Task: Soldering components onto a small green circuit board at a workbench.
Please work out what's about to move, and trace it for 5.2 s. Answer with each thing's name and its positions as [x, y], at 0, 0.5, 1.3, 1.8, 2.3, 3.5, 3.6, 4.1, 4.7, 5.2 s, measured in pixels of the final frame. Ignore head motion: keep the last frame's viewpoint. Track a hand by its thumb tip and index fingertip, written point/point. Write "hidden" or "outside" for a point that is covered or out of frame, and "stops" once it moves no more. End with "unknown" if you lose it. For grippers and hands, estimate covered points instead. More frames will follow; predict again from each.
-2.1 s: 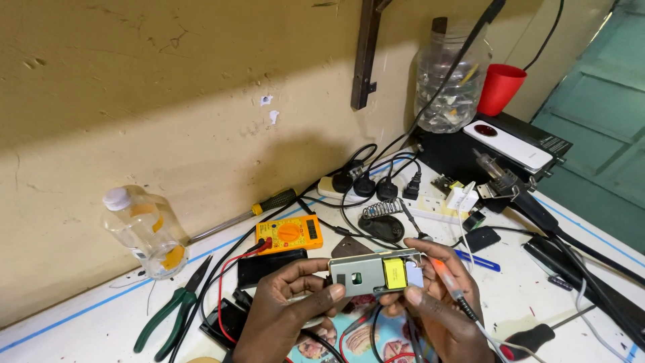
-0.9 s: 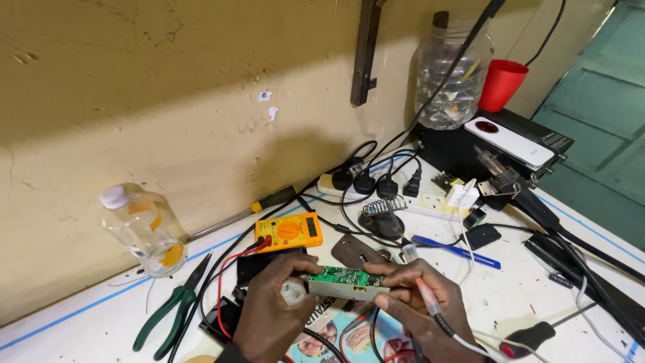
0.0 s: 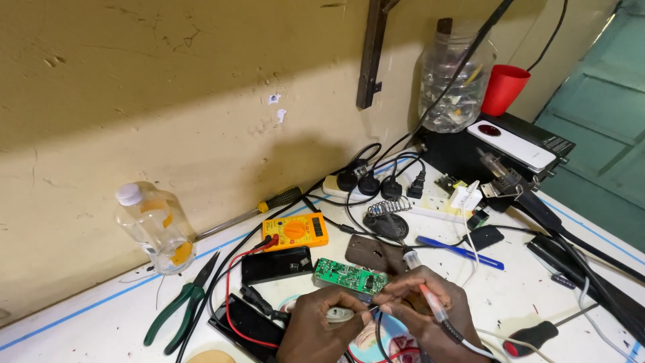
soldering iron with orange-lit handle: [426, 292] [403, 279] [454, 282] [447, 290] [448, 293] [441, 267] [440, 265] [442, 270] stops
small white solder wire spool: [339, 315] [330, 300] [337, 304] stops
left hand: [365, 313]/[364, 312] [346, 296]/[348, 301] [351, 295]/[347, 303] [353, 295]/[348, 303] [354, 294]/[349, 300] [348, 295]/[346, 304] stops
right hand: [382, 303]/[386, 290] [381, 281]/[373, 261] [444, 276]/[437, 279] [440, 291]/[431, 282] [447, 289]/[434, 285] [433, 268]/[428, 267] [432, 267]/[427, 265] [431, 274]/[424, 272] stops

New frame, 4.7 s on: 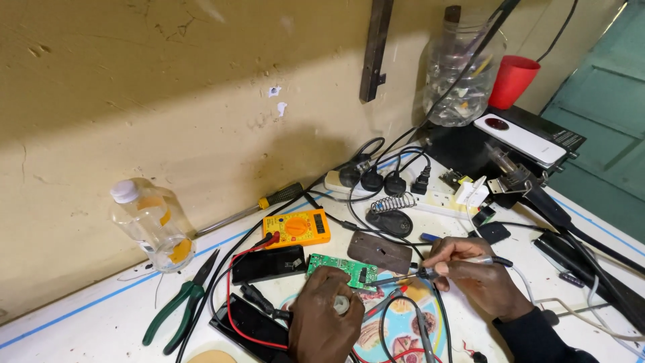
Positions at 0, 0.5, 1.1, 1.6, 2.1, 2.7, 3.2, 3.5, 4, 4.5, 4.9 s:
soldering iron with orange-lit handle: [445, 268] [447, 271] [444, 272] [444, 277] [444, 280] [450, 291] [451, 305] [452, 303] [450, 301] [452, 306] [450, 317]
small white solder wire spool: [341, 304] [341, 304] [341, 306] [341, 303] [336, 301] [330, 296] stops
right hand: [437, 268]/[431, 270] [438, 271]/[431, 273] [437, 270]/[434, 273] [437, 278]/[428, 277] [440, 277]/[433, 279] [443, 289]/[433, 285] [442, 306]/[432, 297] [444, 296]/[440, 297] [441, 299]/[432, 292] [441, 308]/[431, 300] [438, 323]/[429, 317]

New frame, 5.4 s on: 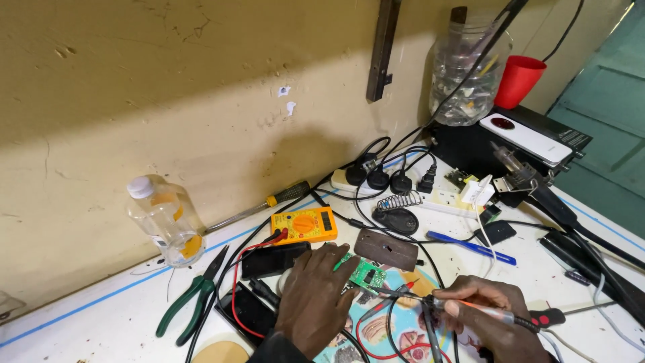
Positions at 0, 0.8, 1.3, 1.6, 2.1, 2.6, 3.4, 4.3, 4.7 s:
green circuit board with metal shield: [357, 268] [358, 270] [361, 274] [366, 272] [370, 264] [363, 242] [361, 237] [359, 243] [360, 243]
soldering iron with orange-lit handle: [456, 306] [456, 313] [455, 315] [455, 312] [479, 299] [484, 290] [490, 284] [452, 276] [453, 277]
left hand: [355, 290]/[357, 257] [354, 284]/[357, 260] [358, 290]/[361, 260] [363, 290]/[368, 259] [370, 282]/[361, 249] [367, 257]/[358, 227] [350, 261]/[348, 223] [332, 268]/[348, 234] [330, 270]/[349, 233]
right hand: [445, 300]/[433, 296] [445, 319]/[433, 306] [446, 321]/[432, 307] [448, 317]/[433, 305] [467, 304]/[447, 287] [474, 286]/[463, 275] [478, 278]/[473, 266] [444, 281]/[441, 266] [444, 282]/[439, 266]

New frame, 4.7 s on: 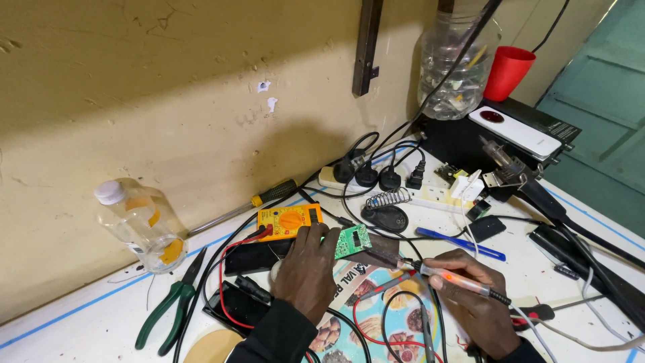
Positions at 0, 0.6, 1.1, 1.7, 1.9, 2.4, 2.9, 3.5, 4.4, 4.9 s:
soldering iron with orange-lit handle: [440, 274] [440, 273] [441, 273] [442, 278] [440, 278] [442, 286] [446, 290] [435, 286] [436, 289] [433, 291]
left hand: [316, 270]/[335, 232] [317, 271]/[337, 231] [319, 272]/[337, 232] [319, 273]/[337, 231] [320, 273]/[337, 231] [320, 273]/[338, 232] [324, 269]/[338, 230] [331, 274]/[340, 231] stops
right hand: [432, 280]/[427, 264] [431, 277]/[424, 265] [434, 278]/[429, 263] [435, 281]/[431, 267] [432, 280]/[428, 266] [432, 282]/[426, 274] [434, 283]/[431, 271] [424, 285]/[418, 272] [423, 287]/[417, 276] [418, 287]/[415, 280]

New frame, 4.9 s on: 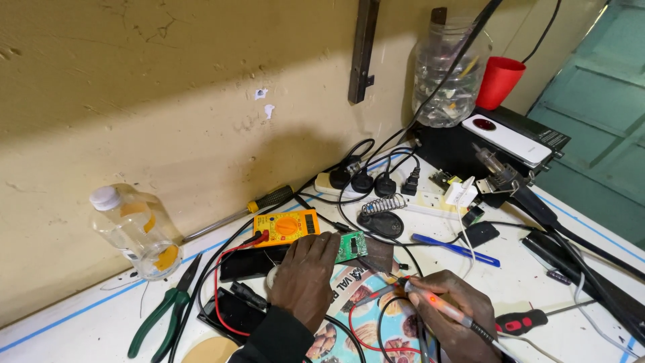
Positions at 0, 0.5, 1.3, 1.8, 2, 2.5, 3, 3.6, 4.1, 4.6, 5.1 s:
right hand: [414, 293]/[410, 285] [420, 291]/[416, 280] [416, 295]/[411, 284] [424, 295]/[420, 295] [424, 296]/[421, 293] [416, 292]/[415, 281] [414, 293]/[413, 281] [420, 294]/[418, 288] [416, 294]/[416, 286] [418, 294]/[417, 286] [413, 292]/[411, 281]

